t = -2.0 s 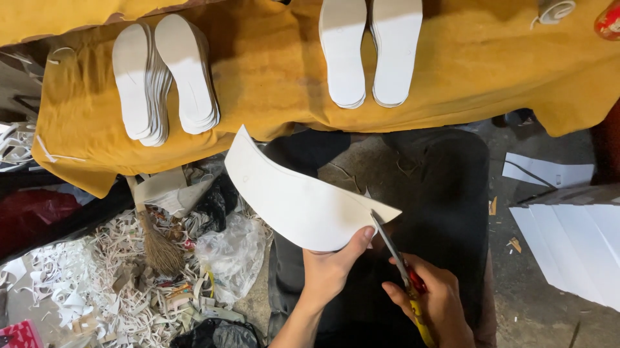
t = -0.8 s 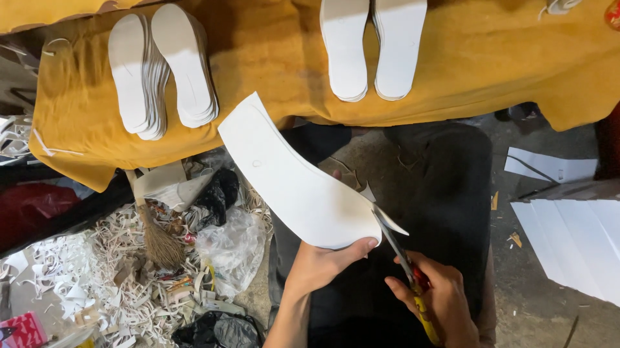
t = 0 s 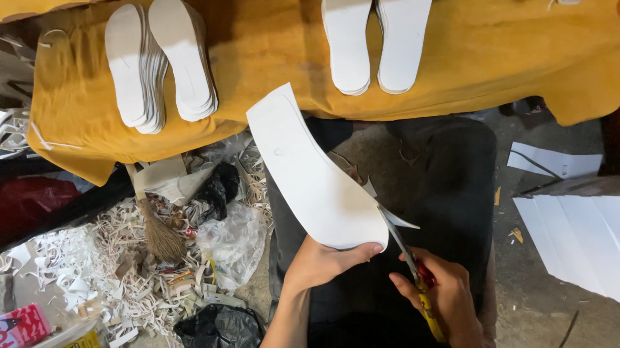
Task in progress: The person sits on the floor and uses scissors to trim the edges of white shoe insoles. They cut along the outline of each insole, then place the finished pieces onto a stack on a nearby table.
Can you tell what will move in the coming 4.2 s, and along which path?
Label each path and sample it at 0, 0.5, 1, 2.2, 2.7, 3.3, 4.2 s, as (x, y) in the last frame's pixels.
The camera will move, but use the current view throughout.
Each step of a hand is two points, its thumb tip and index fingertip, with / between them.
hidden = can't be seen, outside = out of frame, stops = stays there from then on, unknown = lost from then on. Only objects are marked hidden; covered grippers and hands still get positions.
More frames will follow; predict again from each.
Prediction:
white insole sheet: (312, 179) (298, 171) (306, 172) (323, 172) (325, 173) (338, 182) (350, 194)
left hand: (378, 246)/(372, 214) (342, 210)/(335, 235) (351, 215)/(346, 227) (356, 221)/(352, 223) (348, 214)/(330, 241) (355, 218)/(345, 242) (365, 228)/(354, 248)
right hand: (393, 276)/(404, 260) (390, 281)/(403, 258) (391, 281)/(405, 258) (393, 278)/(405, 261) (387, 287)/(401, 258) (391, 281)/(404, 260) (391, 281)/(401, 257)

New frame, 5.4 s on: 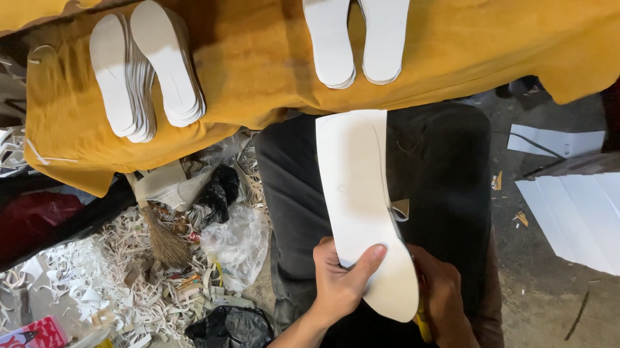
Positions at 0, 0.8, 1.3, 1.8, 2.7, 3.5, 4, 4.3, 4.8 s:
white insole sheet: (362, 215) (368, 218) (371, 221) (366, 227) (370, 239) (357, 241) (362, 242) (361, 243) (354, 243)
scissors with red and yellow handles: (409, 263) (412, 263) (409, 254) (403, 246) (405, 249) (398, 245) (394, 243) (394, 247) (393, 253)
left hand: (380, 247)/(363, 274) (387, 255)/(368, 275) (391, 259)/(366, 279) (367, 204)/(364, 211) (363, 217)/(351, 247) (340, 208)/(348, 217) (349, 214)/(354, 225) (347, 214)/(352, 229) (338, 218)/(342, 233)
right hand: (401, 266)/(395, 257) (403, 264)/(399, 256) (396, 271)/(394, 259) (401, 270)/(389, 257) (403, 265)/(388, 267) (393, 281)/(393, 288) (389, 278)/(384, 274) (389, 280)/(381, 270) (393, 282)/(381, 264)

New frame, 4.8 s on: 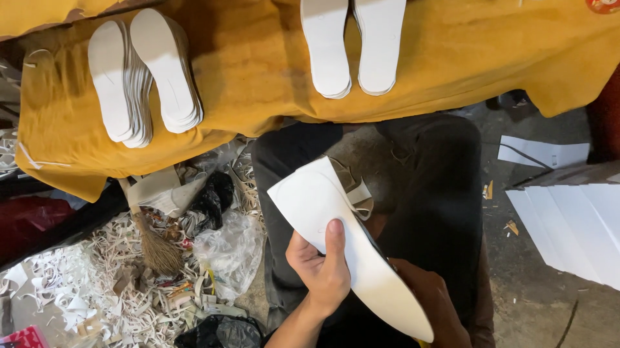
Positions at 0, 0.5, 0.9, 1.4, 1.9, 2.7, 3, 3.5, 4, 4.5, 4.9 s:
white insole sheet: (350, 249) (349, 244) (351, 252) (366, 259) (374, 261) (371, 271) (366, 268) (357, 269) (350, 267) (339, 276) (330, 277)
scissors with red and yellow handles: (387, 260) (388, 260) (390, 264) (396, 263) (403, 262) (399, 267) (399, 264) (406, 271) (414, 276) (431, 273) (440, 269)
left hand: (334, 225)/(338, 240) (334, 220)/(338, 234) (338, 225)/(337, 248) (352, 230)/(354, 246) (364, 235)/(361, 251) (358, 220)/(346, 250) (356, 221)/(353, 241) (353, 224)/(340, 254) (357, 232)/(348, 253) (362, 239)/(364, 236) (356, 240)/(336, 258)
right hand: (387, 289)/(375, 271) (391, 287)/(380, 267) (389, 286)/(379, 266) (395, 279)/(380, 272) (400, 276)/(388, 276) (399, 279)/(382, 275) (396, 274)/(385, 268) (400, 280)/(393, 269) (394, 283)/(402, 267) (407, 288)/(421, 261) (421, 287)/(434, 259)

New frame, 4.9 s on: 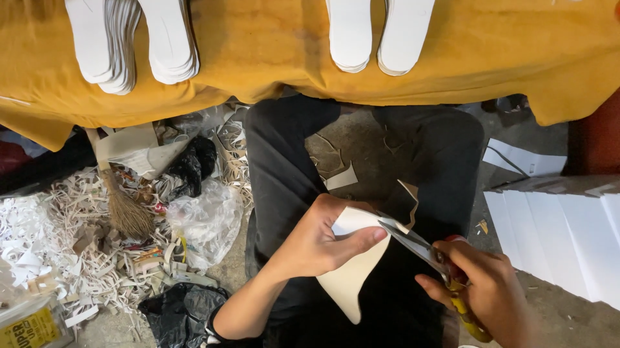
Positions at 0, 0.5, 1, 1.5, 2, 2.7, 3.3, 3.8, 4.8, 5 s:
white insole sheet: (352, 266) (350, 268) (350, 265) (352, 258) (331, 219) (305, 222) (306, 212) (306, 199) (319, 177) (322, 175)
scissors with red and yellow handles: (441, 265) (447, 261) (454, 264) (448, 260) (420, 248) (413, 252) (413, 255) (417, 257) (436, 258) (436, 257)
left hand: (386, 230)/(358, 247) (396, 236)/(400, 241) (399, 242)/(407, 239) (397, 244)/(366, 245) (348, 237)/(358, 219) (380, 207)/(372, 237) (377, 206)/(376, 232) (371, 205)/(380, 219) (384, 222)/(384, 222) (385, 224)/(385, 223)
right hand: (420, 280)/(436, 255) (426, 282)/(445, 252) (433, 279)/(452, 257) (429, 276)/(446, 252) (400, 254)/(413, 242) (391, 260)/(404, 243) (392, 262)/(402, 250) (395, 263)/(408, 253) (411, 271)/(432, 245) (412, 269)/(429, 251)

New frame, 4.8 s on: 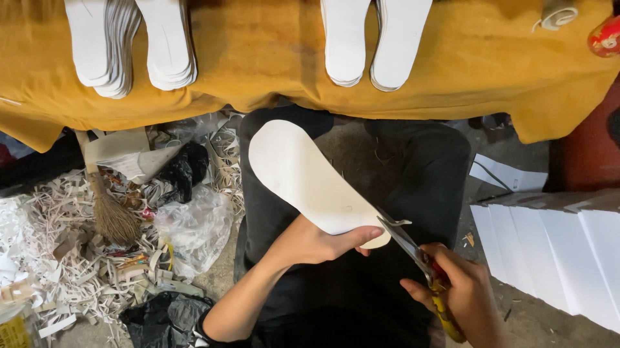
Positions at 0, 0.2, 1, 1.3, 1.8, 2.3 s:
white insole sheet: (315, 186) (318, 184) (330, 173) (344, 162) (351, 165) (367, 165)
scissors with red and yellow handles: (426, 268) (426, 268) (434, 245) (405, 201) (396, 200) (395, 199)
left hand: (377, 231)/(377, 231) (378, 233)/(378, 232) (380, 223)/(389, 186) (378, 230)/(393, 162) (382, 221)/(395, 152) (379, 219)/(416, 183)
right hand: (401, 281)/(422, 255) (403, 279)/(419, 261) (414, 251)/(415, 245) (395, 203)/(385, 209) (389, 196)/(379, 198) (387, 195)/(383, 216)

